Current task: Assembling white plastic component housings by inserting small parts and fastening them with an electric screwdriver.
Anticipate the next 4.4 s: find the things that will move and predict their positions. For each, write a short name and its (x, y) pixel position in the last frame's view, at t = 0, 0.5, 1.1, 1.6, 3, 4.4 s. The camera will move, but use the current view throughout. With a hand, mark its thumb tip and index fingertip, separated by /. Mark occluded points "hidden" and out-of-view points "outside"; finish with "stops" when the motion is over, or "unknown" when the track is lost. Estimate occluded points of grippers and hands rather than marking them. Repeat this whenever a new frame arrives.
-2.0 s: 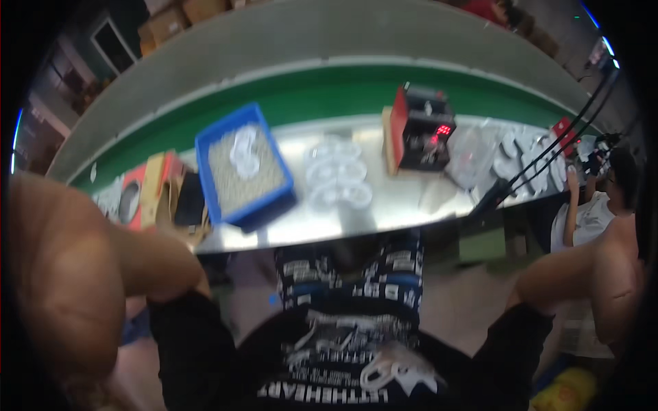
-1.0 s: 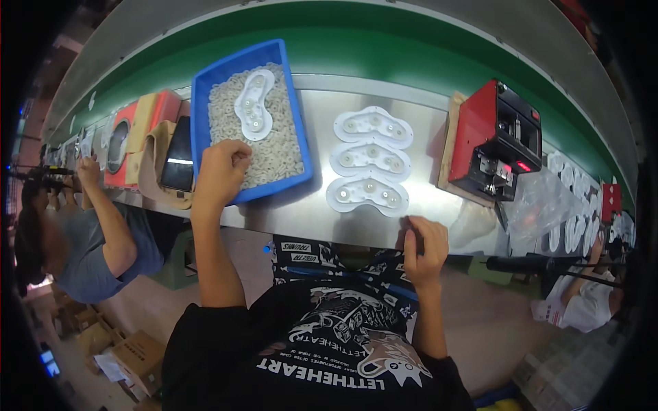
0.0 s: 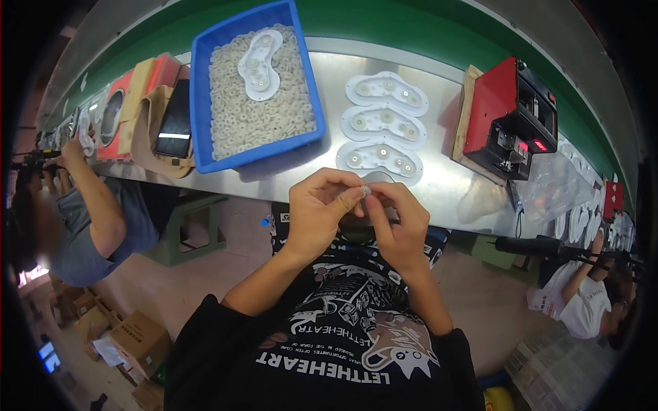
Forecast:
small white plastic gear: (366, 191) (361, 187) (362, 191) (362, 191) (361, 177) hidden
left hand: (359, 190)/(356, 182) (355, 186)/(356, 175) (356, 188)/(355, 177) (356, 186)/(354, 177) (358, 184)/(360, 176) (344, 174)/(356, 163)
right hand: (372, 200)/(375, 186) (389, 160)/(392, 154) (382, 155)/(387, 147) (382, 174)/(384, 164) (368, 180)/(370, 175) (360, 180)/(360, 168)

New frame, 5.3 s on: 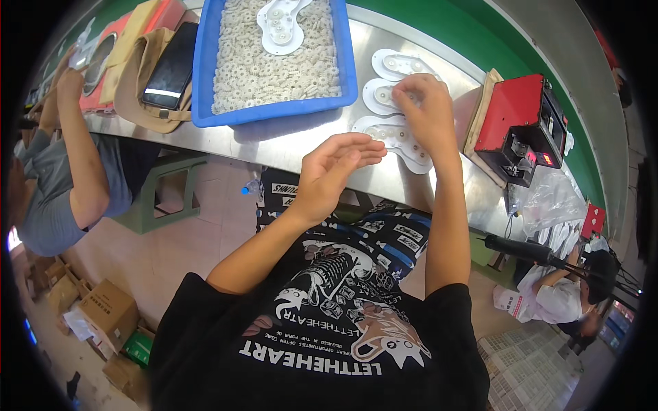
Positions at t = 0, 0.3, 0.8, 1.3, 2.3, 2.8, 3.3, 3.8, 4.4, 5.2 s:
small white plastic gear: hidden hidden (283, 76) (362, 89) (413, 63) hidden hidden hidden hidden hidden
small white plastic gear: hidden hidden hidden hidden hidden hidden (336, 134) (405, 60) hidden hidden
left hand: (355, 150)/(371, 138) (361, 165)/(369, 154) (278, 77)/(275, 68) (350, 89)/(356, 74) (346, 136)/(345, 128) (341, 138)/(337, 130) (327, 136)/(331, 129) (347, 148)/(347, 145) (354, 156)/(352, 150) (293, 60)/(285, 56)
right hand: (399, 94)/(402, 88) (395, 96)/(403, 86) (409, 92)/(415, 84) (366, 108)/(374, 87) (413, 66)/(416, 60) (354, 123)/(356, 111) (338, 145)/(342, 133) (409, 61)/(414, 58) (404, 65)/(411, 57) (423, 187)/(427, 183)

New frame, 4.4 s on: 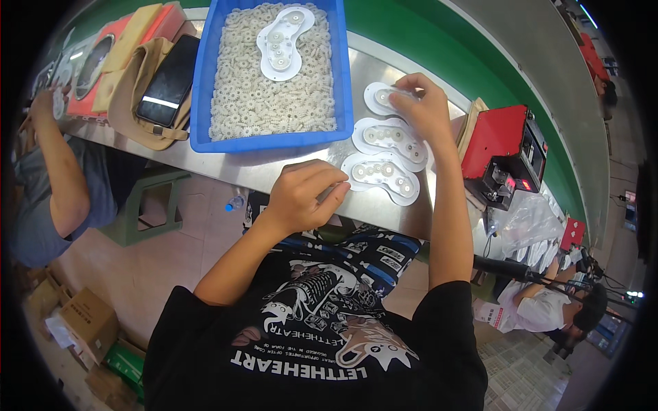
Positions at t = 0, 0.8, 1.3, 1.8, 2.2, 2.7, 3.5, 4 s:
black electric screwdriver: (500, 268) (500, 268) (500, 268) (485, 264) (495, 262) (561, 212) (495, 196) (470, 165)
left hand: (344, 185)/(343, 179) (290, 87)/(282, 82) (290, 88)/(271, 94) (298, 85)/(278, 91) (288, 81)/(272, 86) (285, 77)/(268, 83) (293, 81)/(279, 85) (300, 84)/(283, 88)
right hand: (394, 95)/(401, 86) (407, 212)/(410, 208) (495, 292)/(504, 300) (484, 249)/(494, 250) (482, 246)/(495, 242) (553, 187)/(559, 188) (466, 169)/(490, 154) (434, 146)/(454, 130)

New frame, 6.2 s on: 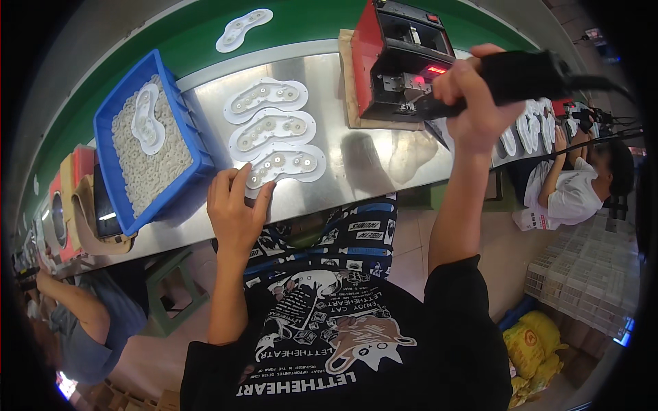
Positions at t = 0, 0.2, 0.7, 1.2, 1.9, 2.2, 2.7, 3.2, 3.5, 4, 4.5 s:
black electric screwdriver: (493, 82) (506, 79) (489, 68) (503, 76) (539, 84) (505, 67) (479, 85) (322, 166) (258, 153) (227, 164) (215, 185)
white curved plastic housing: (243, 28) (243, 28) (243, 28) (243, 28) (243, 28) (186, 47) (199, 44) (235, 53) (206, 197) (217, 189) (217, 193)
left hand: (268, 185)/(248, 167) (268, 185)/(249, 168) (268, 185)/(249, 167) (268, 186)/(249, 168) (265, 180)/(248, 152) (194, 36)/(186, 25) (194, 46)/(198, 32) (215, 62)/(202, 47) (209, 217)/(191, 204) (218, 204)/(203, 189) (276, 194)/(254, 175)
right hand: (456, 60)/(467, 42) (472, 55)/(485, 36) (461, 47)/(469, 34) (476, 53)/(485, 37) (549, 63)/(556, 55) (463, 49)/(476, 36) (459, 92)/(483, 71) (345, 129)/(361, 73) (267, 124)/(266, 92) (253, 131)/(253, 99) (246, 161)/(248, 138)

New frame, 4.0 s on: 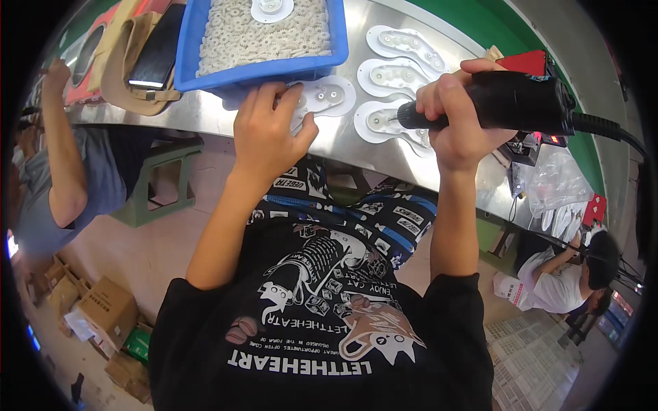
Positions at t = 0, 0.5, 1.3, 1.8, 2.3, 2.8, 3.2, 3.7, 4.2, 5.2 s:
black electric screwdriver: (490, 103) (469, 107) (554, 272) (504, 256) (516, 235) (515, 225) (513, 224) (539, 246) stops
white curved plastic housing: (395, 120) (389, 124) (461, 37) outside hidden hidden hidden hidden hidden hidden
white curved plastic housing: (317, 99) (309, 103) (309, 103) (306, 105) (401, 124) stops
left hand: (305, 115)/(300, 89) (376, 141)/(371, 110) (439, 37)/outside (292, 137)/(281, 114) (375, 117)/(384, 87) (240, 29)/(240, 23) (242, 24)/(245, 12) (368, 139)/(368, 130) (381, 159)/(381, 147) (389, 119)/(388, 115)
right hand: (443, 77)/(465, 55) (401, 94)/(425, 77) (552, 225)/(570, 214) (477, 225)/(491, 216) (481, 204)/(495, 197) (494, 202)/(505, 197) (490, 200)/(500, 193) (472, 218)/(497, 231) (407, 154)/(406, 149) (489, 182)/(502, 187)

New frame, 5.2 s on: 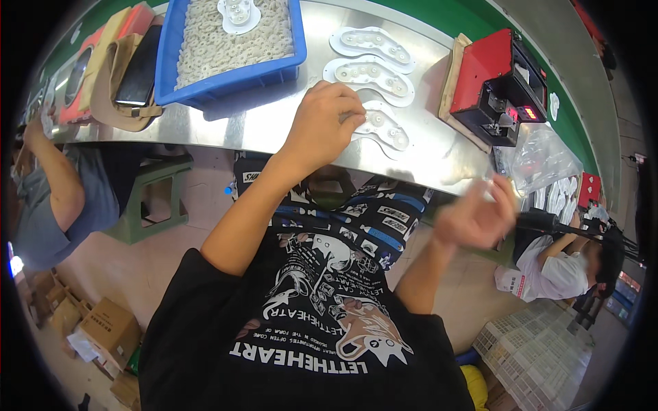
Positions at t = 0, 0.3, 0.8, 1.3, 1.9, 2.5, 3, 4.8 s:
black electric screwdriver: (526, 221) (526, 221) (527, 232) (579, 136) (535, 152) (450, 82) (434, 85) (579, 143)
left hand: (359, 118)/(358, 113) (355, 119)/(355, 110) (351, 123)/(351, 109) (354, 145)/(361, 112) (366, 136)/(363, 108) (373, 138)/(362, 115) (372, 139)/(360, 116) unknown
right hand: (466, 168)/(480, 170) (523, 218)/(538, 220) (515, 207)/(532, 202) (571, 102)/(577, 99) (513, 128)/(536, 94) (418, 67)/(434, 38) (400, 75)/(412, 53) (573, 115)/(578, 105)

